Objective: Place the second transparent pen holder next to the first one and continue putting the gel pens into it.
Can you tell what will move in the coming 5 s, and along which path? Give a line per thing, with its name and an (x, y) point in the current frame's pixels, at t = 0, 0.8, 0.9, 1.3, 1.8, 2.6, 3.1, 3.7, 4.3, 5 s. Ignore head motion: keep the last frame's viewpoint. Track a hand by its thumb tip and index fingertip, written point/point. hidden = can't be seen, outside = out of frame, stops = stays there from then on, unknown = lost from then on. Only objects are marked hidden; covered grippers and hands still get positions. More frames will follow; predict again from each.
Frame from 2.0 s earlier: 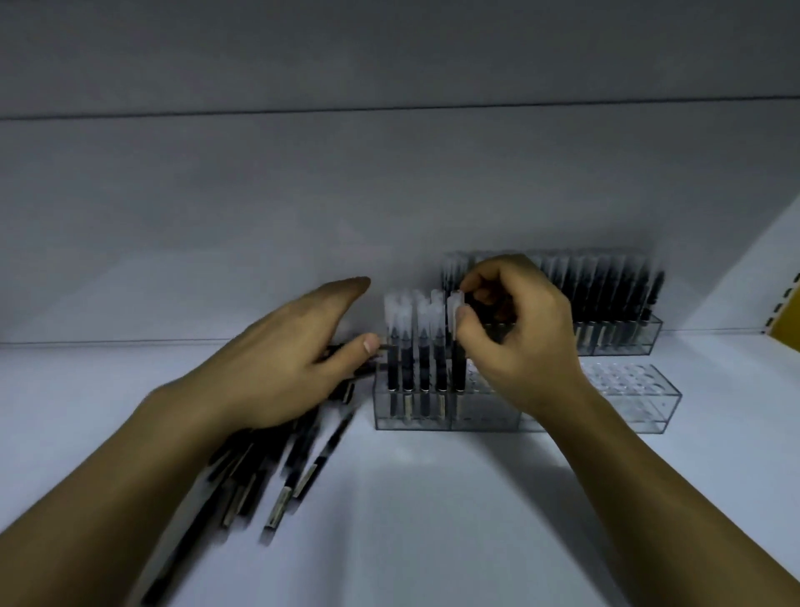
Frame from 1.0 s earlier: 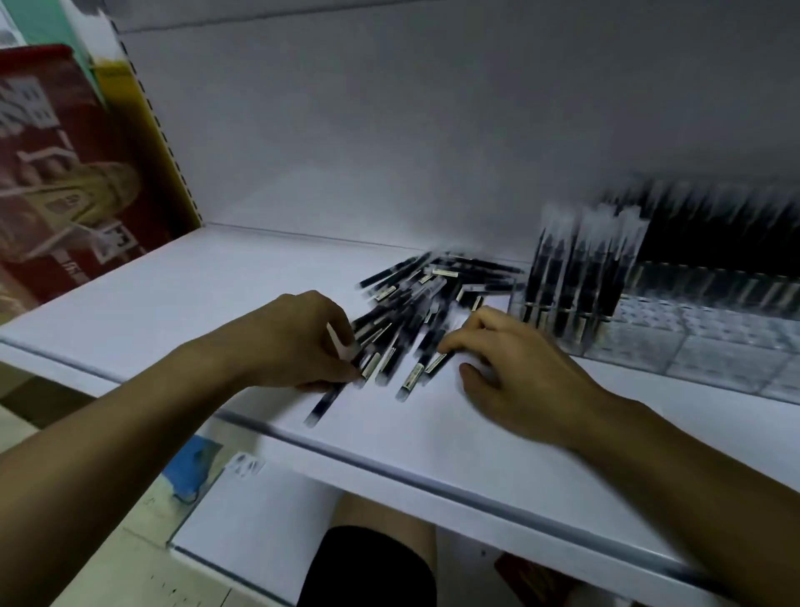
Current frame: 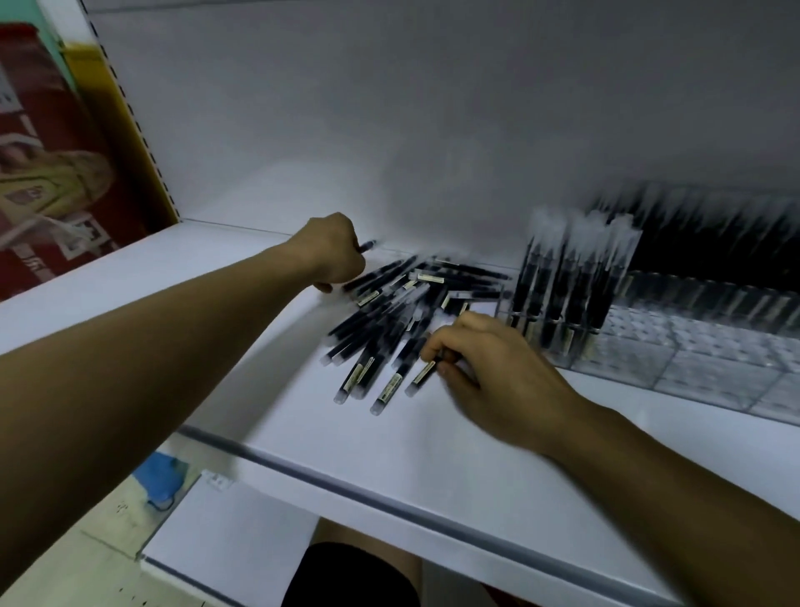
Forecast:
bunch of black gel pens: (381, 282) (372, 288) (372, 284) (367, 258) (366, 146) (459, 170) (445, 186) (519, 206) (584, 264) (567, 237)
black gel pen with clear cap: hidden hidden hidden hidden hidden (494, 211) (532, 237) (670, 238) (675, 237) (654, 246)
left hand: (348, 261)/(352, 260) (405, 304)/(382, 287) (400, 307)/(377, 289) (387, 275)/(378, 272) (415, 139)/(394, 137) (476, 144)/(464, 157) (472, 180)/(466, 170) (534, 227)/(552, 227) (589, 298)/(591, 310) (576, 254)/(581, 256)
right hand: (438, 360)/(420, 356) (442, 355)/(422, 344) (442, 355)/(422, 343) (442, 357)/(421, 345) (463, 312)/(450, 298) (550, 241)/(511, 270) (596, 247)/(572, 282) (695, 186)/(682, 181) (701, 199)/(698, 195) (674, 207)/(679, 203)

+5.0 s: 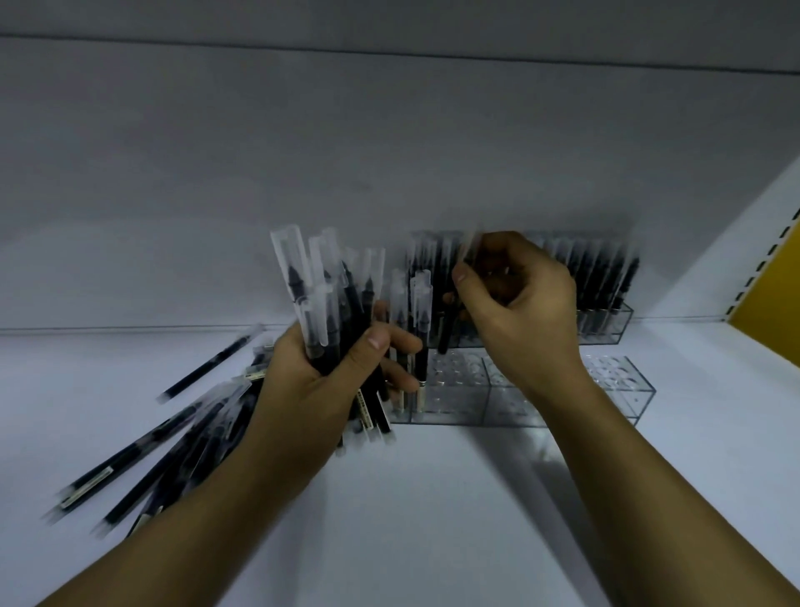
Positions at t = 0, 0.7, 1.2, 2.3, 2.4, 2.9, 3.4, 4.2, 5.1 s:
bunch of black gel pens: (340, 338) (333, 335) (337, 339) (331, 334) (329, 333) (319, 330) (329, 333) (337, 338) (346, 345)
black gel pen with clear cap: (455, 298) (441, 322) (441, 331) (439, 327) (439, 327) hidden hidden hidden hidden
black gel pen with clear cap: hidden hidden hidden (488, 292) (490, 289) (448, 322) (440, 339) hidden hidden
black gel pen with clear cap: hidden hidden hidden hidden hidden hidden hidden (403, 334) (464, 304)
left hand: (377, 331)/(389, 325) (367, 325)/(380, 326) (366, 328)/(374, 322) (364, 325)/(375, 315) (365, 326)/(369, 311) (363, 321)/(364, 313) (372, 323)/(370, 318) (387, 334)/(382, 342) (379, 334)/(376, 347)
right hand: (460, 264)/(463, 259) (435, 297)/(442, 293) (431, 306)/(440, 284) (534, 231)/(511, 221) (528, 236)/(507, 225) (458, 272)/(446, 236) (444, 299)/(445, 288) (416, 277)/(431, 261) (479, 243)/(491, 226)

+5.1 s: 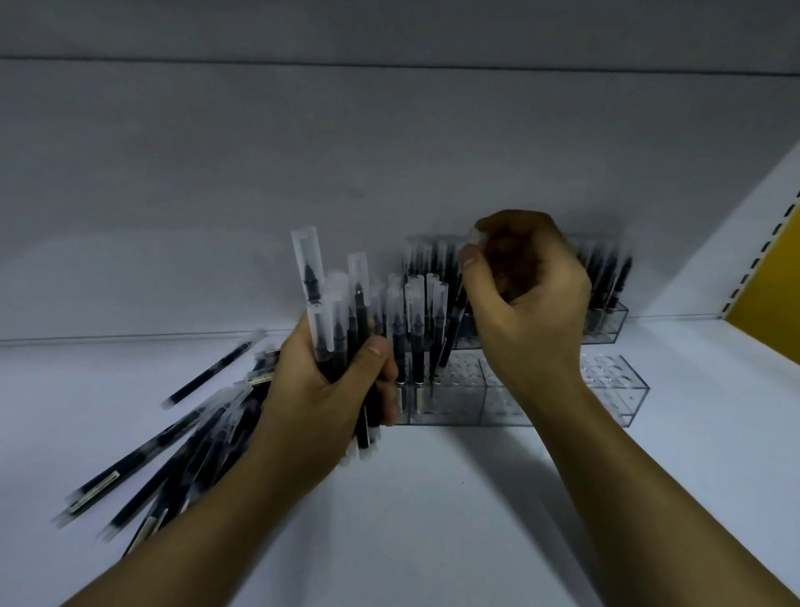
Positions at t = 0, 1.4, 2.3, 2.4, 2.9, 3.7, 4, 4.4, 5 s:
bunch of black gel pens: (344, 348) (339, 345) (349, 356) (345, 354) (351, 365) (387, 391) (372, 365) (367, 362) (395, 388)
black gel pen with clear cap: (458, 307) (435, 345) (435, 345) (435, 345) (435, 345) hidden hidden hidden hidden
black gel pen with clear cap: hidden (380, 316) (512, 290) (506, 288) (478, 290) (457, 308) (457, 330) (450, 329) (457, 322)
left hand: (375, 337)/(373, 350) (389, 337)/(387, 336) (389, 339)/(373, 370) (386, 337)/(371, 363) (396, 368)/(401, 360) (414, 390)/(429, 374) (405, 364)/(410, 350) (397, 350)/(408, 349) (434, 378)/(446, 375)
right hand: (471, 247)/(482, 230) (441, 267)/(450, 265) (524, 229)/(508, 202) (525, 230)/(510, 202) (504, 235)/(497, 214) (474, 260)/(461, 241) (472, 282)/(457, 273) (451, 290)/(443, 281) (456, 343)/(453, 334)

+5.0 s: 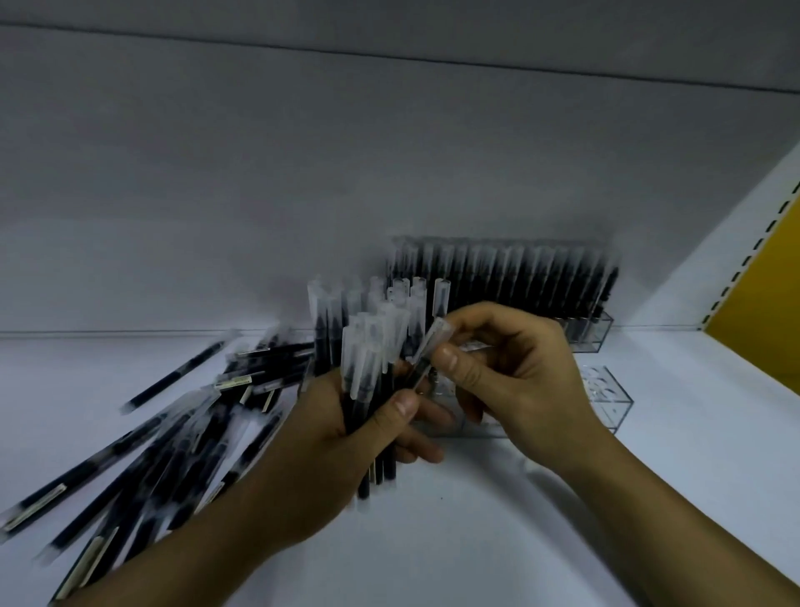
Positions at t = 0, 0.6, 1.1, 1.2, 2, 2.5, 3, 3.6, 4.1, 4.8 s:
bunch of black gel pens: (372, 398) (344, 387) (344, 392) (342, 393) (358, 394) (374, 416) (358, 397) (354, 385) (359, 383) (377, 401)
black gel pen with clear cap: (410, 382) (508, 311) (485, 322) (480, 326) (437, 344) hidden hidden hidden hidden hidden
black gel pen with clear cap: hidden hidden hidden hidden hidden (408, 387) (446, 354) (487, 322) (450, 350) hidden
left hand: (414, 389)/(427, 385) (381, 376)/(404, 381) (389, 375)/(391, 392) (389, 375)/(386, 393) (394, 387)/(407, 397) (417, 411)/(432, 441) (398, 396)/(409, 414) (390, 380)/(393, 399) (388, 368)/(407, 364) (409, 387)/(425, 409)
right hand: (438, 354)/(436, 343) (553, 267)/(556, 261) (510, 288)/(525, 272) (502, 289)/(518, 270) (458, 314)/(471, 294) (430, 371)/(420, 353) (485, 315)/(485, 309) (519, 287)/(523, 273) (454, 318)/(465, 289) (443, 347)/(442, 322)

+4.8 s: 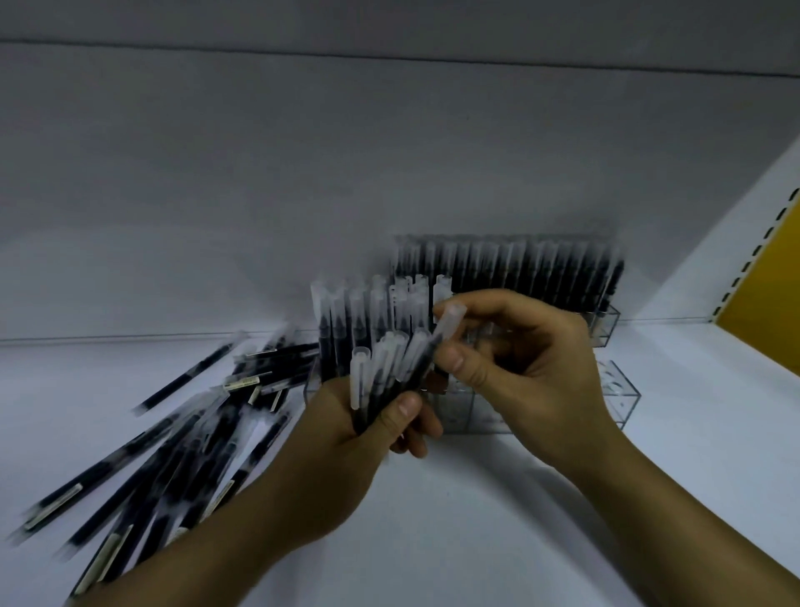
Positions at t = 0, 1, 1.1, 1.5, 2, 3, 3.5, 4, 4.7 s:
bunch of black gel pens: (381, 398) (376, 417) (371, 405) (360, 388) (370, 396) (377, 405) (374, 398) (377, 405) (382, 418)
black gel pen with clear cap: (422, 365) (514, 300) (513, 298) (493, 311) (466, 323) (467, 330) (467, 330) hidden hidden
black gel pen with clear cap: hidden hidden hidden hidden hidden (497, 320) (508, 304) (469, 331) (462, 333)
left hand: (413, 384)/(429, 405) (409, 412)/(434, 425) (405, 396)/(430, 409) (395, 364)/(418, 383) (402, 405)/(432, 413) (417, 391)/(439, 403) (395, 418)/(420, 402) (404, 423)/(419, 415) (411, 436)/(432, 445)
right hand: (444, 343)/(443, 318) (545, 270)/(545, 253) (542, 267)/(545, 249) (513, 283)/(521, 250) (474, 303)/(472, 262) (540, 273)/(519, 262) (535, 269)/(533, 244) (477, 311)/(481, 271) (429, 364)/(420, 345)

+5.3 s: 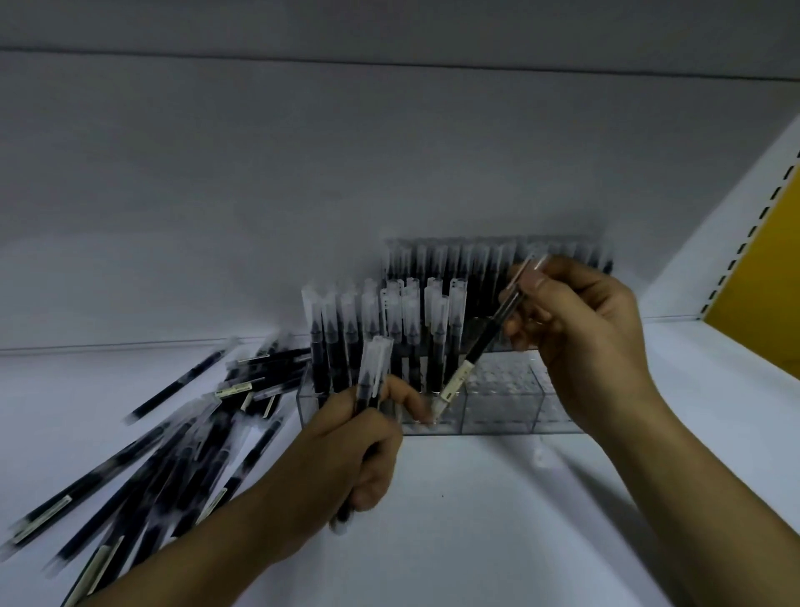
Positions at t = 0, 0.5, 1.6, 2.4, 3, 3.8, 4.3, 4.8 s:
bunch of black gel pens: (362, 419) (377, 402) hidden hidden hidden hidden hidden hidden
black gel pen with clear cap: (488, 335) (495, 326) hidden (455, 359) stops
black gel pen with clear cap: hidden hidden (411, 385) (533, 309) (507, 305) (471, 338) stops
black gel pen with clear cap: hidden hidden (384, 391) (388, 401) (419, 402) (416, 404) (415, 395) (519, 324)
left hand: (391, 425)/(422, 423) (389, 429)/(417, 423) (415, 395)/(435, 404) (381, 419)/(427, 412) (421, 426)/(439, 386) (435, 434)/(417, 401) (427, 439)/(413, 403) (411, 435)/(439, 388)
right hand: (515, 281)/(512, 287) (514, 285)/(514, 286) (438, 359)/(456, 329) (568, 266)/(554, 263) (530, 271)/(525, 244) (471, 311)/(467, 274) (433, 349)/(438, 341) (555, 263)/(547, 266)

